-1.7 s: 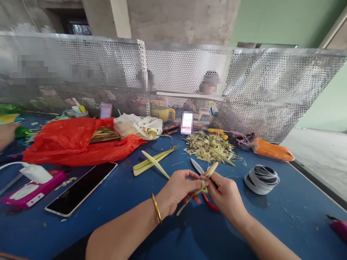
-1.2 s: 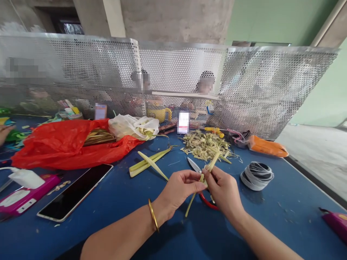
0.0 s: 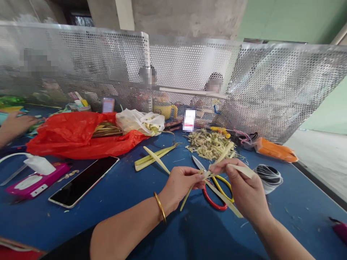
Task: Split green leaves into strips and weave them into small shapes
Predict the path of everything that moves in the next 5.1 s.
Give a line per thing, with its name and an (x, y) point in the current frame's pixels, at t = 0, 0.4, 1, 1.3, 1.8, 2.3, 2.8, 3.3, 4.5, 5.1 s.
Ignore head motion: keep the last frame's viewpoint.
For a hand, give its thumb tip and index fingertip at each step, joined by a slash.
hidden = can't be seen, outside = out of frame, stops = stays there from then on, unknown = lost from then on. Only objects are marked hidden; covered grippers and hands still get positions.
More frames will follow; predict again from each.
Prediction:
left hand: (206, 174)/(206, 175) (207, 175)/(206, 176) (206, 172)/(203, 173) (208, 174)/(206, 173) (208, 177)/(206, 174) (208, 177)/(206, 174) (210, 178)/(208, 177) (210, 178)/(207, 177) (210, 179)/(208, 178) (205, 182)/(212, 183)
right hand: (226, 165)/(217, 169) (211, 171)/(206, 175) (210, 177)/(204, 179) (212, 171)/(211, 177) (210, 173)/(210, 180) (206, 173)/(206, 173) (207, 174)/(207, 178) (209, 173)/(209, 176) (209, 175)/(208, 172) (207, 175)/(204, 178)

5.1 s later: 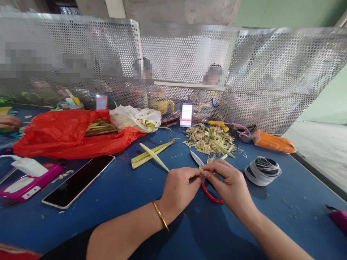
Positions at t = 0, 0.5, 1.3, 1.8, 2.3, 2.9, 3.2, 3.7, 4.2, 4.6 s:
pale green woven leaf strips: (202, 173) (212, 188) (213, 197) (208, 188) (202, 174) (192, 169) (194, 163) (192, 161) (194, 165) (200, 173)
left hand: (202, 176)/(210, 178) (210, 190)/(216, 195) (215, 202)/(217, 206) (211, 185)/(208, 193) (206, 173)/(204, 180) (198, 163)/(197, 168) (202, 163)/(201, 167) (198, 160)/(199, 163) (198, 163)/(195, 168) (202, 163)/(201, 176)
right hand: (204, 170)/(201, 173) (208, 165)/(211, 174) (221, 152)/(222, 159) (224, 154)/(222, 153) (205, 163)/(209, 176) (199, 186)/(190, 182) (196, 186)/(193, 186) (207, 173)/(200, 164) (203, 172)/(206, 183) (206, 163)/(207, 174)

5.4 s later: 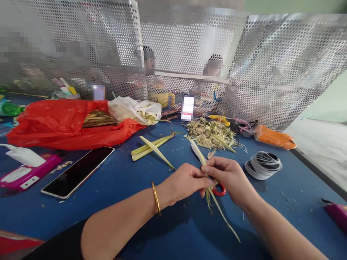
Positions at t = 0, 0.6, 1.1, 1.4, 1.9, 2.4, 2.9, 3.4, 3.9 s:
pale green woven leaf strips: (208, 181) (202, 168) (208, 175) (200, 161) (193, 157) (197, 161) (195, 159) (198, 158) (206, 155)
left hand: (217, 181)/(205, 196) (208, 160)/(210, 176) (214, 173)/(207, 185) (206, 159)/(203, 172) (201, 154)/(200, 162) (204, 163)/(204, 166) (203, 157)/(202, 163) (199, 151)/(204, 163) (195, 150)/(204, 151)
right hand: (202, 167)/(205, 173) (215, 152)/(217, 168) (208, 159)/(209, 170) (208, 158)/(207, 170) (208, 164)/(207, 166) (200, 180)/(192, 178) (208, 163)/(206, 165) (206, 161)/(206, 169) (214, 157)/(210, 162)

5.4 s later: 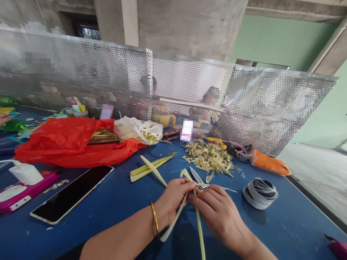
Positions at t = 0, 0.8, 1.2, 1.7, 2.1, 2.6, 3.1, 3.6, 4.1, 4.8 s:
pale green woven leaf strips: (193, 186) (202, 191) (203, 202) (189, 184) (186, 181) (199, 186) (201, 187) (189, 180) (201, 191) (199, 188)
right hand: (198, 205)/(189, 202) (203, 188)/(202, 200) (208, 187)/(210, 190) (199, 205)/(194, 205) (196, 204)/(191, 198) (206, 188)/(203, 188) (205, 186)/(204, 190) (200, 195)/(197, 196) (207, 186)/(206, 193) (208, 186)/(207, 187)

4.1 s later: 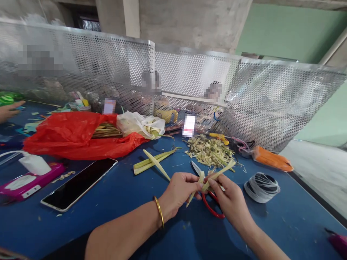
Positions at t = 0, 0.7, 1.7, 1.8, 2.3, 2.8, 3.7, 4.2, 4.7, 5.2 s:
pale green woven leaf strips: (203, 184) (201, 181) (201, 177) (204, 180) (197, 176) (195, 177) (201, 180) (201, 181) (205, 189) (214, 207)
left hand: (205, 185)/(207, 187) (206, 181)/(204, 184) (204, 179)/(205, 182) (208, 183)/(209, 188) (201, 176)/(200, 181) (198, 175)/(197, 180) (200, 186)/(199, 181) (199, 184)/(197, 180) (207, 195)/(209, 198) (214, 211)/(211, 221)
right hand: (209, 180)/(208, 186) (211, 179)/(209, 181) (211, 177)/(210, 181) (209, 177)/(210, 186) (204, 185)/(205, 183) (206, 188)/(203, 181) (212, 176)/(213, 186) (207, 184)/(213, 193) (204, 183)/(205, 186) (212, 177)/(218, 187)

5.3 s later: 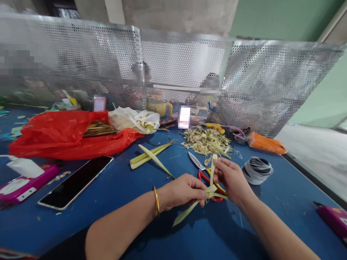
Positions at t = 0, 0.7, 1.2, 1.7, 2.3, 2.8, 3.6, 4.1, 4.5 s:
pale green woven leaf strips: (210, 191) (206, 186) (197, 173) (193, 168) (194, 168) (194, 166) (192, 166) (201, 174) (199, 177)
left hand: (210, 195)/(207, 206) (210, 190)/(211, 199) (202, 176)/(205, 183) (201, 169)/(201, 174) (203, 170)/(204, 172) (200, 169)/(203, 172) (197, 163)/(195, 167) (203, 169)/(201, 180) (205, 177)/(199, 184)
right hand: (211, 160)/(216, 169) (209, 161)/(208, 166) (205, 167)/(205, 174) (205, 172)/(199, 167) (197, 191)/(189, 189) (195, 210)/(185, 204) (197, 176)/(204, 189) (204, 167)/(205, 177) (206, 163)/(210, 176)

